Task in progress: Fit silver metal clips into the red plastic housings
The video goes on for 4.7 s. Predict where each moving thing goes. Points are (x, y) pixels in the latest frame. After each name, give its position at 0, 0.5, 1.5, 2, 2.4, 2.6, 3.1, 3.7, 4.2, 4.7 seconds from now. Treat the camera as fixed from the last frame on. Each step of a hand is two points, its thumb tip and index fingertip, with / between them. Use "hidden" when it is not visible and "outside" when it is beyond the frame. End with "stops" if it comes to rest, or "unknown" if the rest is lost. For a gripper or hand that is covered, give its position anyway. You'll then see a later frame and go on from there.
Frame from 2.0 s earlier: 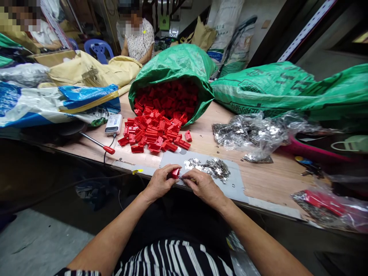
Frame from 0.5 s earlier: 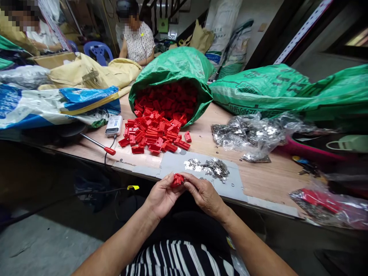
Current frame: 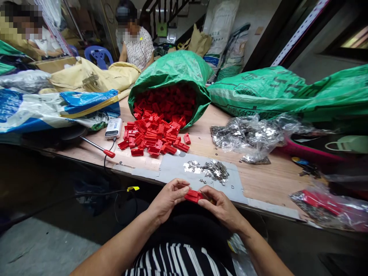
red plastic housing: (193, 196) (245, 225) hidden hidden hidden hidden hidden hidden hidden hidden
red plastic housing: hidden hidden hidden (187, 173) (183, 172) (181, 172) (184, 179) (187, 182) (188, 184) (191, 187)
small yellow-handled screwdriver: hidden (255, 222) hidden hidden hidden (214, 178) (200, 179) (201, 182) (206, 180) (207, 181)
silver metal clip: hidden hidden hidden hidden hidden (201, 174) (191, 177) (192, 179) hidden hidden
left hand: (188, 187)/(187, 184) (162, 163)/(158, 151) (162, 159)/(164, 157) (185, 169)/(183, 166) (189, 177)/(181, 165) (184, 177)/(179, 162) (184, 180)/(186, 168) (188, 184)/(190, 173) (188, 185)/(190, 175) (190, 188)/(192, 180)
right hand: (197, 199)/(197, 201) (248, 221)/(246, 220) unknown

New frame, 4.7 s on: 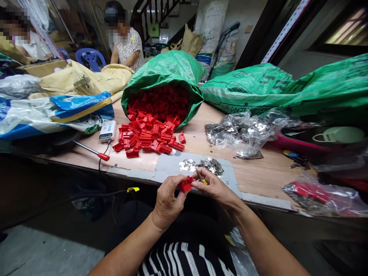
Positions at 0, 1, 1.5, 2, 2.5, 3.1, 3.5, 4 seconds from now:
red plastic housing: (186, 185) (188, 195) (187, 196) (177, 184) (172, 179) stops
small yellow-handled screwdriver: (202, 179) (199, 187) (199, 188) (198, 178) (192, 166) (194, 166) (189, 180) (189, 178)
silver metal clip: hidden hidden hidden hidden hidden (187, 169) (180, 183) hidden
left hand: (185, 187)/(187, 178) (190, 199)/(188, 190) (190, 203)/(187, 193) (181, 189)/(175, 180) (174, 182)/(169, 168) (171, 177)/(170, 165) (172, 177)/(172, 165) (177, 181)/(175, 166)
right hand: (192, 181)/(195, 179) (194, 194)/(193, 187) (193, 196)/(192, 188) (189, 178)/(188, 174) (191, 168)/(189, 168) (187, 169)/(187, 170) (181, 182)/(183, 186) (189, 181)/(182, 177)

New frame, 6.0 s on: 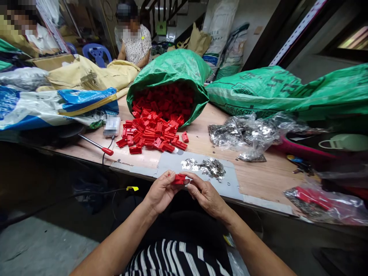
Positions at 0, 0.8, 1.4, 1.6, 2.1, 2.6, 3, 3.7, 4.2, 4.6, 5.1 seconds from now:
red plastic housing: (179, 179) (203, 199) hidden hidden hidden hidden hidden hidden hidden hidden hidden
red plastic housing: (168, 148) (168, 148) (170, 148) (171, 148) (172, 149) (179, 163) (184, 176) (184, 178) (187, 182) (191, 191) (193, 195)
small yellow-handled screwdriver: (190, 181) hidden hidden (238, 217) (215, 173) (215, 173) (213, 178) (216, 168) (246, 176) (322, 191) outside
left hand: (176, 173)/(175, 177) (190, 190)/(189, 186) (176, 159)/(173, 145) (174, 156)/(171, 145) (172, 152)/(173, 149) (183, 169)/(180, 171) (185, 181)/(183, 179) (183, 180)/(181, 178) (182, 180)/(180, 179) (187, 190)/(183, 187) (188, 193)/(186, 190)
right hand: (188, 184)/(181, 172) (207, 200)/(209, 205) (244, 220)/(246, 225) (231, 216)/(233, 221) (212, 174)/(211, 173) (210, 171)/(208, 172) (208, 175)/(207, 176) (209, 167)/(208, 168) (238, 175)/(235, 174) (316, 188)/(311, 184) outside

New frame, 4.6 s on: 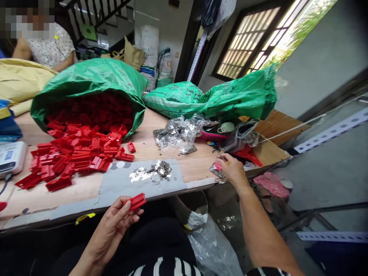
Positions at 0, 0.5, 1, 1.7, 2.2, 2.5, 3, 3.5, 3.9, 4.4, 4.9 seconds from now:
red plastic housing: (136, 202) (138, 205) (135, 203) (132, 200) (129, 204) (126, 212) (123, 205) (127, 205) (127, 207) (128, 211) (130, 210)
small yellow-handled screwdriver: (221, 159) (246, 157) (204, 166) (160, 178) (150, 188) (148, 192) (149, 189) (150, 194) (145, 194) (144, 197) (148, 188)
left hand: (133, 203)/(131, 201) (135, 205)/(135, 202) (138, 205)/(136, 192) (137, 206)/(134, 193) (136, 201)/(135, 191) (133, 196)/(135, 198) (134, 201)/(134, 192) (133, 200)/(134, 191) (127, 196)/(138, 189) (129, 197)/(140, 192) (129, 196)/(138, 187)
right hand: (219, 158)/(217, 157) (242, 157)/(241, 157) (197, 167)/(195, 166) (158, 179)/(156, 179) (144, 190)/(143, 191) (139, 195)/(140, 196) (143, 192)/(143, 192) (144, 195)/(141, 195) (141, 195)/(135, 198) (140, 199)/(133, 201) (139, 195)/(142, 194)

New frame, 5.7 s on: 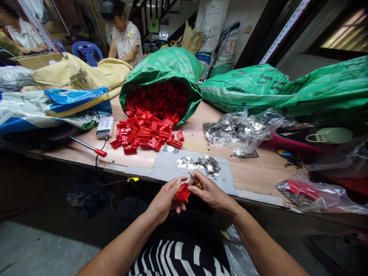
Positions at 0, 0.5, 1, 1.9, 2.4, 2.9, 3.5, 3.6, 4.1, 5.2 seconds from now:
red plastic housing: (183, 193) (181, 186) (184, 194) (176, 183) (168, 177) (169, 176) (173, 177) (173, 176) (174, 178) (172, 173)
small yellow-handled screwdriver: (195, 182) (195, 180) (195, 186) (191, 176) (184, 156) (190, 158) (189, 176) (189, 178) (188, 176) (181, 179)
silver metal clip: hidden hidden hidden hidden hidden (183, 162) (180, 177) (178, 179) hidden hidden
left hand: (181, 179)/(187, 178) (185, 191)/(186, 180) (187, 199)/(190, 188) (179, 188)/(178, 178) (171, 180)/(170, 172) (171, 178)/(168, 164) (174, 177)/(172, 163) (174, 177)/(172, 163) (175, 179)/(174, 167) (174, 178)/(178, 169)
right hand: (189, 185)/(193, 185) (186, 183)/(190, 181) (189, 192)/(189, 187) (181, 176)/(180, 174) (181, 160)/(182, 161) (185, 161)/(184, 161) (181, 177)/(180, 180) (180, 180)/(180, 182) (182, 179)/(180, 175) (181, 180)/(177, 181)

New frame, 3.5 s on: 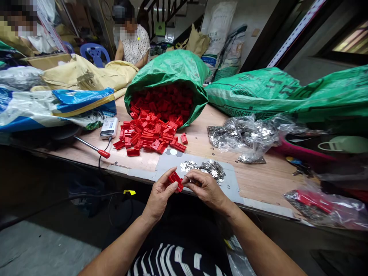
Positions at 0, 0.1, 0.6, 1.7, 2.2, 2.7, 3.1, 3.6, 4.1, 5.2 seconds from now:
red plastic housing: (176, 182) (176, 181) (177, 183) (174, 177) (172, 178) (177, 183) (177, 185) (183, 193) (238, 218) hidden
small yellow-handled screwdriver: (193, 182) (192, 183) (191, 181) (183, 184) (188, 180) hidden hidden hidden (241, 216) hidden
left hand: (177, 182)/(175, 167) (177, 182)/(176, 167) (178, 184)/(177, 172) (177, 183)/(181, 174) (179, 184)/(178, 175) (172, 176)/(173, 179) (172, 178)/(178, 180) (179, 185)/(180, 190) (191, 204)/(190, 201) (182, 195)/(179, 194)
right hand: (184, 183)/(183, 185) (184, 185)/(183, 188) (186, 185)/(183, 180) (184, 185)/(179, 185) (188, 182)/(184, 180) (185, 189)/(177, 176) (185, 190)/(178, 180) (191, 189)/(185, 193) (236, 218)/(237, 221) (162, 165)/(158, 156)

